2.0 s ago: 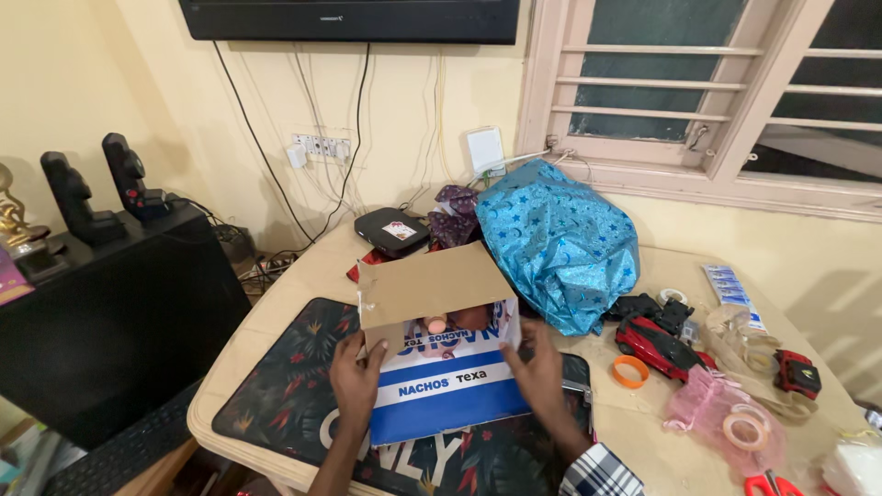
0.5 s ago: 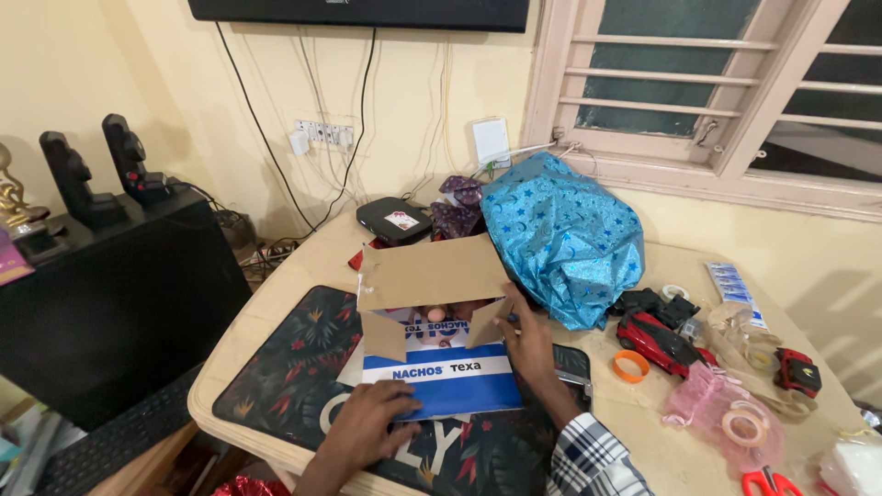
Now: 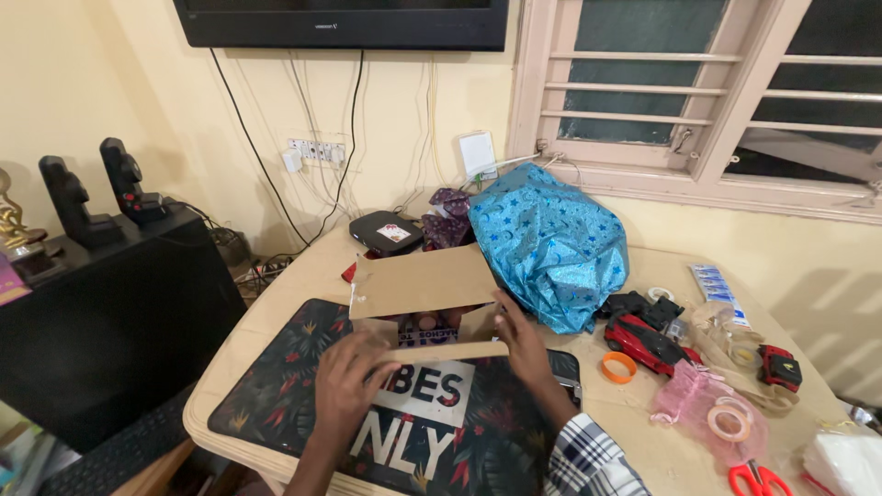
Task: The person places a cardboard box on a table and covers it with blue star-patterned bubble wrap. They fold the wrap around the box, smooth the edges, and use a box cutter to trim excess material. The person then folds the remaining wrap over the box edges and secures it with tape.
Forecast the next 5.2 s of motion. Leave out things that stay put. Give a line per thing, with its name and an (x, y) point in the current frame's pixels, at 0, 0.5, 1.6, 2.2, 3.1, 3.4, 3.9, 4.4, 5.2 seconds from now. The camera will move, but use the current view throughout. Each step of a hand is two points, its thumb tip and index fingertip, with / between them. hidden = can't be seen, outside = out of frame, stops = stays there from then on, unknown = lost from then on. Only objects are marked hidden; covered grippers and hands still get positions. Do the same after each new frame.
left hand: (395, 367)/(382, 349) (383, 335)/(382, 318) (357, 332)/(349, 324) (351, 331)/(351, 324) (354, 328)/(351, 319) (355, 324)/(350, 315) (356, 319)/(342, 301) (387, 314)/(350, 300) (390, 314)/(345, 301)
right hand: (497, 321)/(498, 294) (486, 329)/(478, 310) (487, 321)/(483, 307) (489, 322)/(484, 305) (490, 320)/(484, 304) (490, 320)/(483, 303) (491, 319)/(487, 305) (492, 312)/(497, 290) (495, 317)/(496, 301)

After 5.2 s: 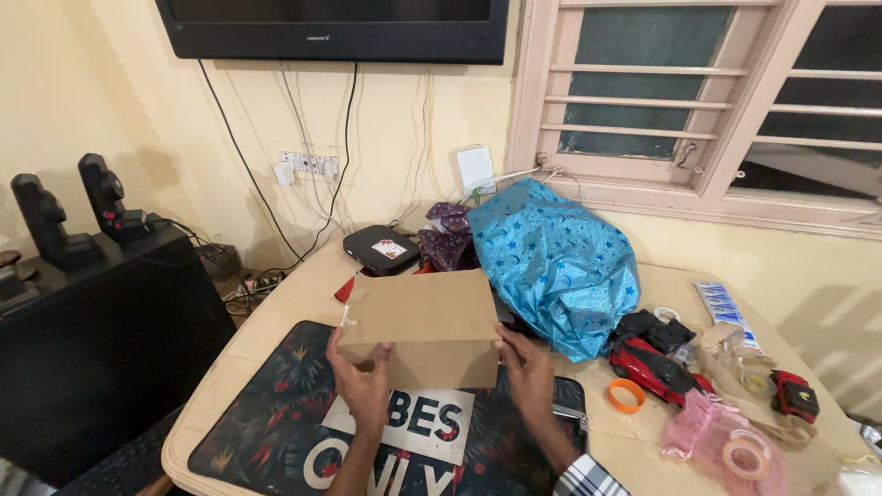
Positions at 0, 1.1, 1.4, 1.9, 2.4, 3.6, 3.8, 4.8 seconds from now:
brown cardboard box with printed inner flap: (420, 328) (439, 351) (442, 363) (448, 375) (440, 371) (442, 440) stops
small silver stapler: (568, 412) (568, 412) (576, 407) (590, 397) (598, 399) (613, 419) stops
left hand: (388, 343)/(341, 330) (369, 347)/(358, 340) (369, 352)/(358, 343) (366, 357)/(357, 347) (367, 358)/(355, 351) (450, 392)/(427, 355) (511, 410)/(503, 363) (513, 354)/(499, 317)
right hand: (500, 345)/(501, 327) (483, 385)/(506, 338) (519, 428)/(526, 374) (602, 416)/(600, 408) (605, 402)/(608, 392) (604, 352)/(596, 342) (602, 345)/(600, 334) (605, 367)/(613, 330)

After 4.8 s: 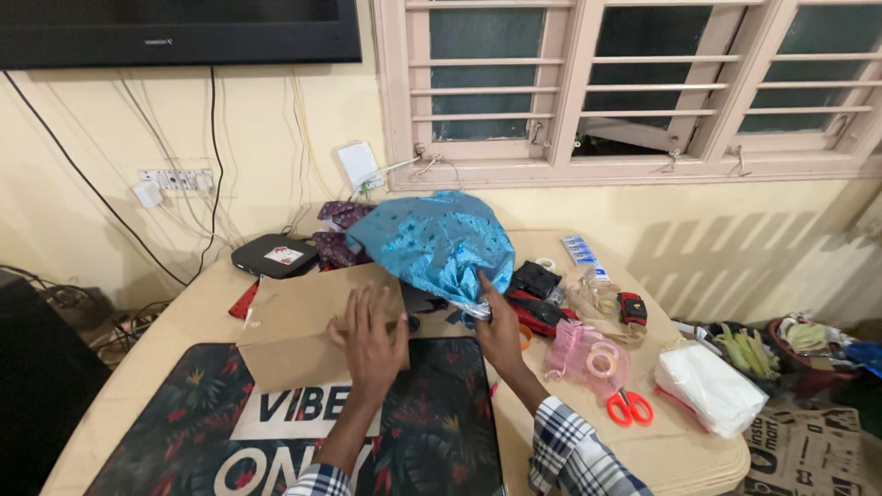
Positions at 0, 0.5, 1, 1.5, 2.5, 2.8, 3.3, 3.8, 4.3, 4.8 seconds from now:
blue star-patterned wrap: (438, 248) (439, 253) (445, 257) (408, 264) (338, 294) (341, 299) (356, 319) (365, 323) (364, 322) (355, 322)
small silver stapler: (487, 347) (487, 347) (487, 347) (487, 347) (487, 347) (492, 341) (498, 343) (549, 277) (544, 288) (542, 297)
left hand: (401, 317)/(383, 287) (390, 291)/(353, 234) (349, 272)/(350, 245) (305, 303)/(304, 293) (242, 357)/(221, 332) (242, 347)/(220, 325) (263, 344)/(242, 329) (283, 343)/(247, 331) (293, 345)/(244, 330) (285, 348)/(234, 332)
right hand: (480, 311)/(481, 279) (500, 295)/(503, 294) (543, 303)/(534, 291) (547, 288)/(551, 274) (469, 361)/(479, 304) (503, 357)/(503, 340) (509, 356)/(509, 345) (551, 290)/(556, 293) (543, 294)/(553, 300) (416, 441)/(432, 383)

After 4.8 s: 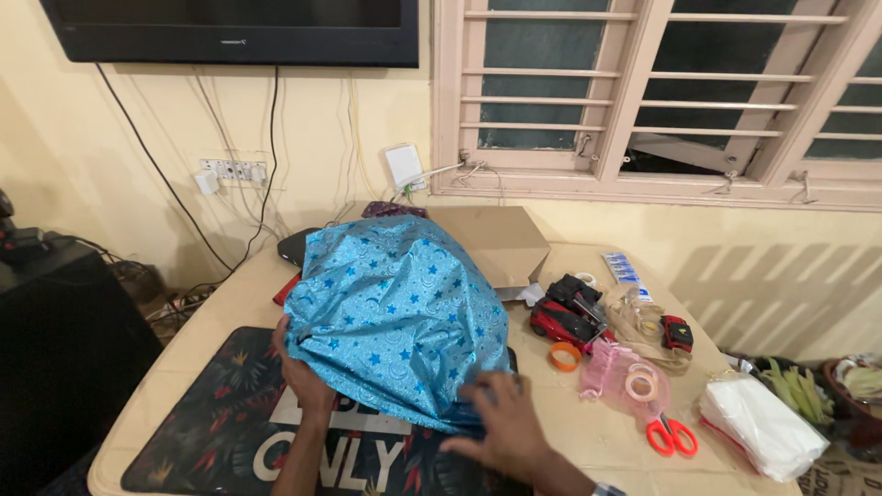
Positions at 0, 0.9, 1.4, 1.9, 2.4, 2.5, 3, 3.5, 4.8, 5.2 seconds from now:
brown cardboard box with printed inner flap: hidden (371, 358) (397, 365) (439, 339) (413, 359) (427, 364) (469, 345) (439, 341) (477, 368) (475, 366)
blue star-patterned wrap: (400, 317) (380, 285) (403, 284) (443, 270) (411, 280) (426, 277) (466, 273) (436, 271) (473, 290) (467, 282)
left hand: (331, 335)/(286, 316) (315, 340)/(300, 322) (335, 346)/(322, 323) (384, 311)/(363, 294) (345, 340)/(327, 318) (357, 337)/(340, 316) (411, 332)/(390, 308) (377, 325)/(358, 304) (412, 345)/(391, 323) (372, 316)/(356, 287)
right hand: (451, 440)/(470, 385) (466, 327)/(464, 313) (491, 334)/(484, 320) (511, 332)/(506, 322) (491, 345)/(496, 321) (510, 346)/(517, 325) (537, 333)/(537, 324) (503, 328)/(504, 309) (562, 343)/(553, 327) (584, 318)/(577, 280)

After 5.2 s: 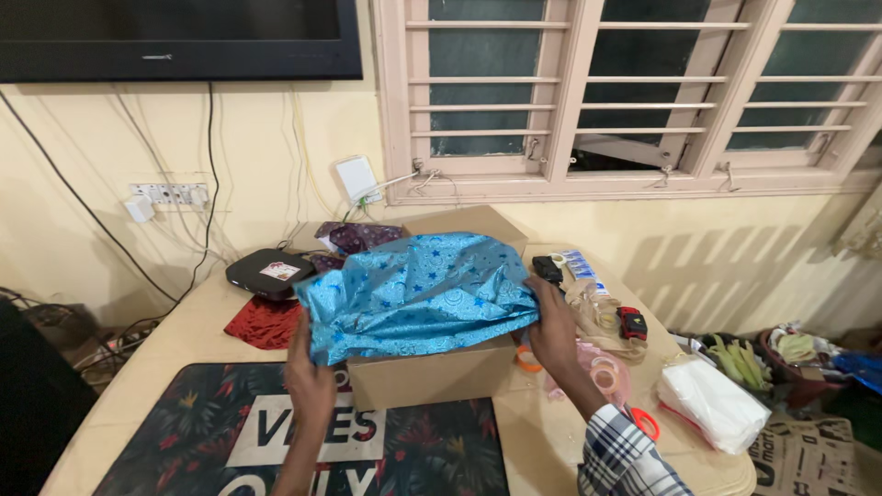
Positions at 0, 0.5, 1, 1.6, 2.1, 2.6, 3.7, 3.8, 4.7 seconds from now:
blue star-patterned wrap: (420, 295) (414, 302) (418, 305) (429, 299) (411, 324) (402, 317) (410, 302) (408, 299) (365, 306)
left hand: (324, 340)/(304, 311) (277, 358)/(262, 317) (305, 362)/(292, 347) (328, 361)/(284, 326) (303, 315)/(308, 295) (279, 299)/(275, 279) (410, 383)/(410, 339) (396, 371)/(398, 338) (436, 337)/(434, 329)
right hand: (537, 319)/(528, 283) (535, 338)/(517, 298) (499, 358)/(462, 314) (495, 333)/(471, 295) (469, 391)/(435, 359) (464, 386)/(439, 354) (558, 306)/(573, 297) (545, 317)/(549, 313) (479, 346)/(482, 315)

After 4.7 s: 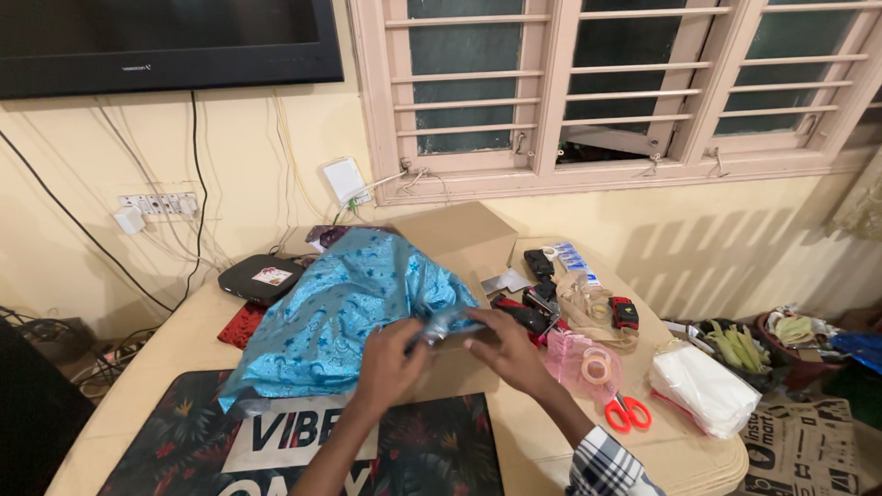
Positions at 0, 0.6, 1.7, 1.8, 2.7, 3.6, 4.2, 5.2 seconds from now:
blue star-patterned wrap: (351, 311) (352, 312) (372, 305) (372, 309) (385, 307) (387, 327) stops
left hand: (424, 340)/(422, 332) (371, 315)/(373, 330) (395, 333)/(396, 285) (414, 355)/(407, 292) (432, 372)/(430, 348) (456, 357)/(455, 326) (445, 358)/(432, 320) (448, 377)/(432, 317)
right hand: (467, 348)/(470, 316) (518, 305)/(517, 293) (474, 340)/(466, 291) (487, 332)/(466, 295) (528, 304)/(508, 293) (504, 301)/(496, 302) (521, 301)/(514, 303) (536, 296)/(528, 296)

